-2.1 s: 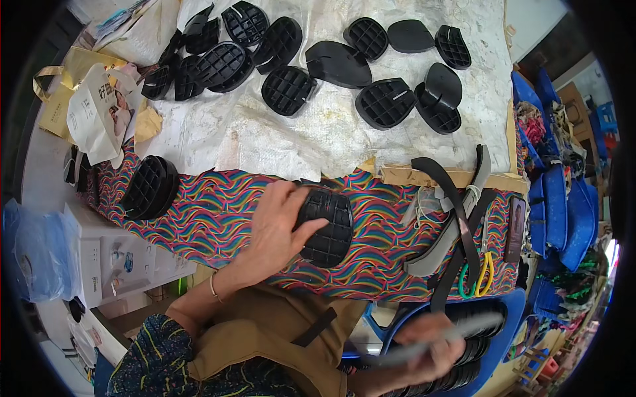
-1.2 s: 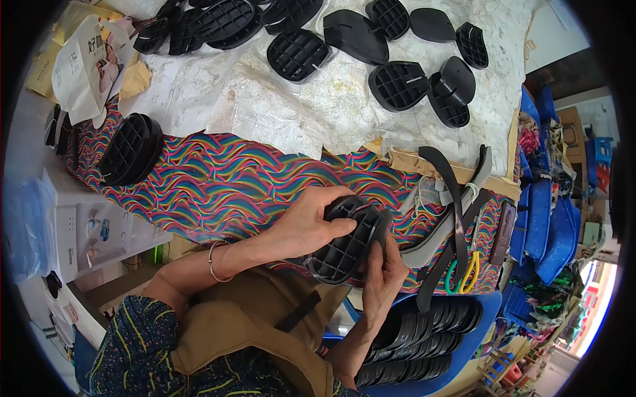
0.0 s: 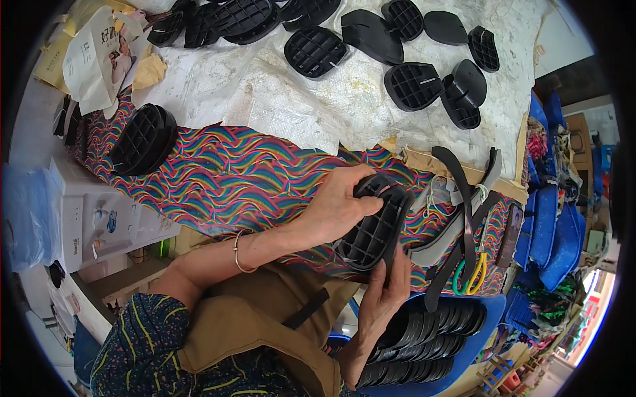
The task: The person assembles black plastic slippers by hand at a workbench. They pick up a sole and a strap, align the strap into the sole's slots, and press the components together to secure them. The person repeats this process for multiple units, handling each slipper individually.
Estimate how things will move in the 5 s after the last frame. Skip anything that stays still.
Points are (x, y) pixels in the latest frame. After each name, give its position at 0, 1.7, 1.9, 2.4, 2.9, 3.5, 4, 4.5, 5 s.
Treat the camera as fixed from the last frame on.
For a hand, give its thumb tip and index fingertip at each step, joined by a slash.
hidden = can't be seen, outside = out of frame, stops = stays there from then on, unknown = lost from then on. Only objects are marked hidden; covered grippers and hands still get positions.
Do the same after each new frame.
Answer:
black plastic sole piece with grid: (371, 224) (366, 233) (366, 234) (370, 237) (370, 240) (332, 274) (333, 268) (333, 282) (334, 301)
black strap with gray backing: (392, 246) (386, 252) (391, 255) (384, 264) (387, 264) (353, 260) (359, 276) (377, 291) (370, 285)
left hand: (379, 204)/(386, 189) (377, 214)/(381, 194) (377, 216)/(380, 197) (379, 216)/(380, 196) (371, 216)/(373, 196) (302, 230)/(316, 215) (326, 274)/(376, 237) (323, 295)/(387, 255) (341, 291)/(377, 266)
right hand: (385, 260)/(397, 239) (375, 266)/(383, 246) (380, 269)/(388, 253) (366, 279)/(359, 272) (373, 278)/(365, 270) (374, 284)/(382, 262) (383, 288)/(378, 259) (419, 293)/(428, 272) (414, 304)/(422, 290)

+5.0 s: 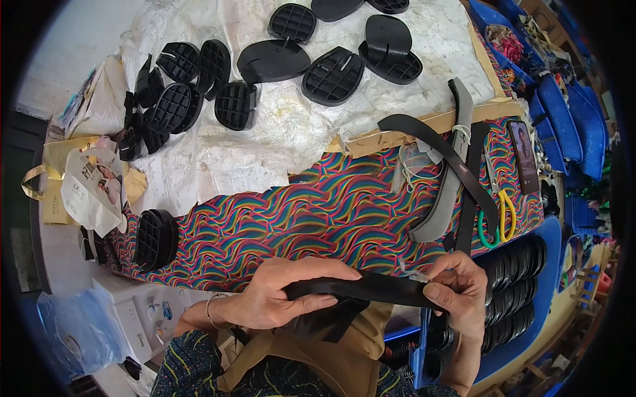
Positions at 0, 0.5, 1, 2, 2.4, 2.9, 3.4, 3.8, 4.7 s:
black plastic sole piece with grid: (323, 316) (330, 303) (346, 282) (377, 246) (374, 242) (367, 244) (383, 250) (387, 262) (363, 260)
black strap with gray backing: (363, 288) (354, 267) (368, 237) (376, 209) (375, 205) (364, 201) (388, 220) (399, 249) (370, 214)
left hand: (331, 304)/(352, 271) (332, 289)/(333, 252) (350, 263)/(348, 222) (369, 235)/(359, 196) (366, 230)/(356, 192) (355, 231)/(342, 191) (368, 241)/(362, 212) (369, 265)/(368, 238) (360, 242)/(344, 206)
right hand: (427, 288)/(431, 269) (397, 298)/(403, 287) (382, 291)/(385, 286) (387, 285)/(412, 243) (373, 286)/(386, 247) (386, 286)/(388, 260) (387, 292)/(394, 268) (383, 300)/(389, 277) (396, 256)/(395, 235)

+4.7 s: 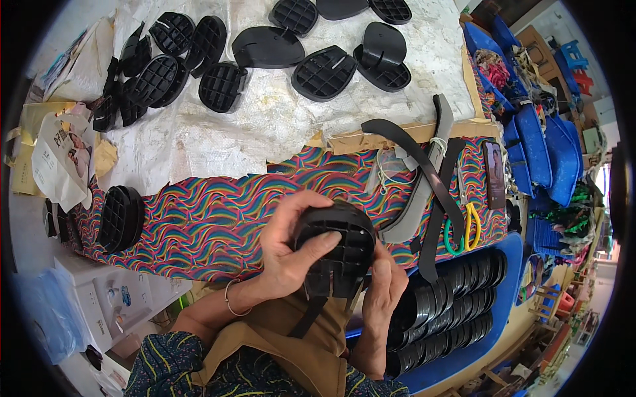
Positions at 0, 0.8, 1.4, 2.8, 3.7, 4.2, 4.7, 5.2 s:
black plastic sole piece with grid: (336, 254) (332, 250) (356, 247) (384, 235) (369, 249) (360, 253) (326, 271) (316, 282)
black strap with gray backing: (346, 210) (340, 208) (366, 198) (395, 190) (380, 207) (371, 211) (339, 234) (329, 242)
left hand: (335, 236)/(322, 199) (338, 234)/(333, 199) (351, 257)/(358, 179) (344, 242)/(357, 214) (350, 231)/(347, 214) (353, 234)/(354, 204) (334, 265)/(352, 209) (331, 273)/(355, 228)
right hand: (367, 253)/(366, 233) (360, 258)/(370, 227) (393, 243)/(384, 221) (418, 244)/(407, 221) (402, 256)/(396, 229) (395, 257)/(387, 231) (378, 255)/(363, 238) (351, 248)/(346, 232)

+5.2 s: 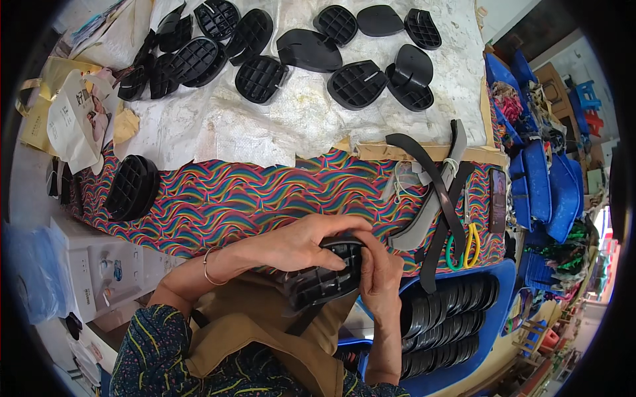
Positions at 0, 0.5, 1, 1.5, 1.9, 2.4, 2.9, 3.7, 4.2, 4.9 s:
black plastic sole piece with grid: (326, 277) (342, 258) (342, 256) (347, 260) (361, 271) (369, 257) (373, 240) (352, 257) (348, 249) (364, 241)
black strap with gray backing: (344, 239) (359, 215) (359, 214) (364, 221) (379, 233) (389, 231) (384, 242) (367, 248) (370, 245) (375, 238)
left hand: (343, 268)/(370, 230) (354, 246)/(368, 203) (352, 248)/(372, 202) (364, 253)/(380, 206) (365, 241)/(382, 227) (353, 239)/(368, 224) (335, 248)/(363, 223) (346, 252)/(362, 234) (346, 250)/(359, 228) (349, 237)/(345, 217)
right hand: (363, 249)/(362, 232) (379, 252)/(380, 229) (377, 252)/(384, 230) (374, 234)/(378, 223) (399, 242)/(399, 233) (405, 252)/(410, 243) (382, 252)/(402, 228) (349, 256)/(372, 238) (352, 254)/(373, 235) (358, 245)/(378, 233)

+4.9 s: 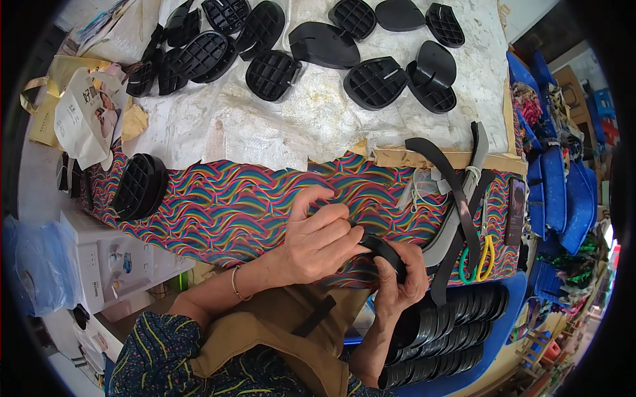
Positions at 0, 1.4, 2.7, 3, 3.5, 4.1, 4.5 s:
black plastic sole piece with grid: (376, 253) (379, 252) (385, 253) (387, 252) (386, 256) (363, 239) (367, 246)
black strap with gray backing: (387, 251) (391, 240) (401, 238) (404, 235) (398, 238) (380, 233) (388, 236)
left hand: (360, 249)/(357, 229) (362, 236)/(356, 228) (361, 237)/(376, 228) (370, 233)/(381, 227) (373, 236)/(372, 188) (385, 275)/(374, 188) (377, 280)/(378, 206)
right hand: (369, 256)/(391, 245) (381, 250)/(398, 241) (399, 246)/(405, 239) (401, 244)/(408, 238) (407, 262)/(411, 249) (383, 273)/(381, 264) (398, 258)/(403, 245)

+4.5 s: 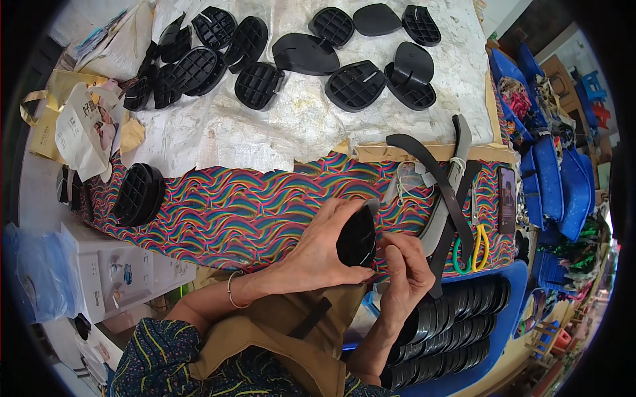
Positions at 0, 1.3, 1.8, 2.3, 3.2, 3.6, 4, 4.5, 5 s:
black plastic sole piece with grid: (356, 239) (355, 247) (352, 251) (352, 248) (361, 249) (363, 249) (364, 251) (361, 242) (364, 248)
black strap with gray backing: (375, 228) (376, 240) (373, 244) (372, 244) (381, 245) (383, 245) (384, 248) (380, 244) (384, 250)
left hand: (368, 273)/(364, 200) (363, 277)/(375, 211) (354, 282)/(376, 219) (357, 281)/(376, 217) (362, 280)/(379, 217) (363, 279)/(382, 214) (363, 270)/(378, 208) (365, 272)/(375, 208) (366, 275)/(383, 212)
right hand: (387, 249)/(390, 236) (369, 258)/(380, 251) (363, 261)/(370, 258) (366, 265)/(375, 254) (380, 263)/(400, 248) (378, 265)/(400, 243) (382, 280)/(400, 251) (376, 262)/(400, 240) (380, 270)/(397, 250)

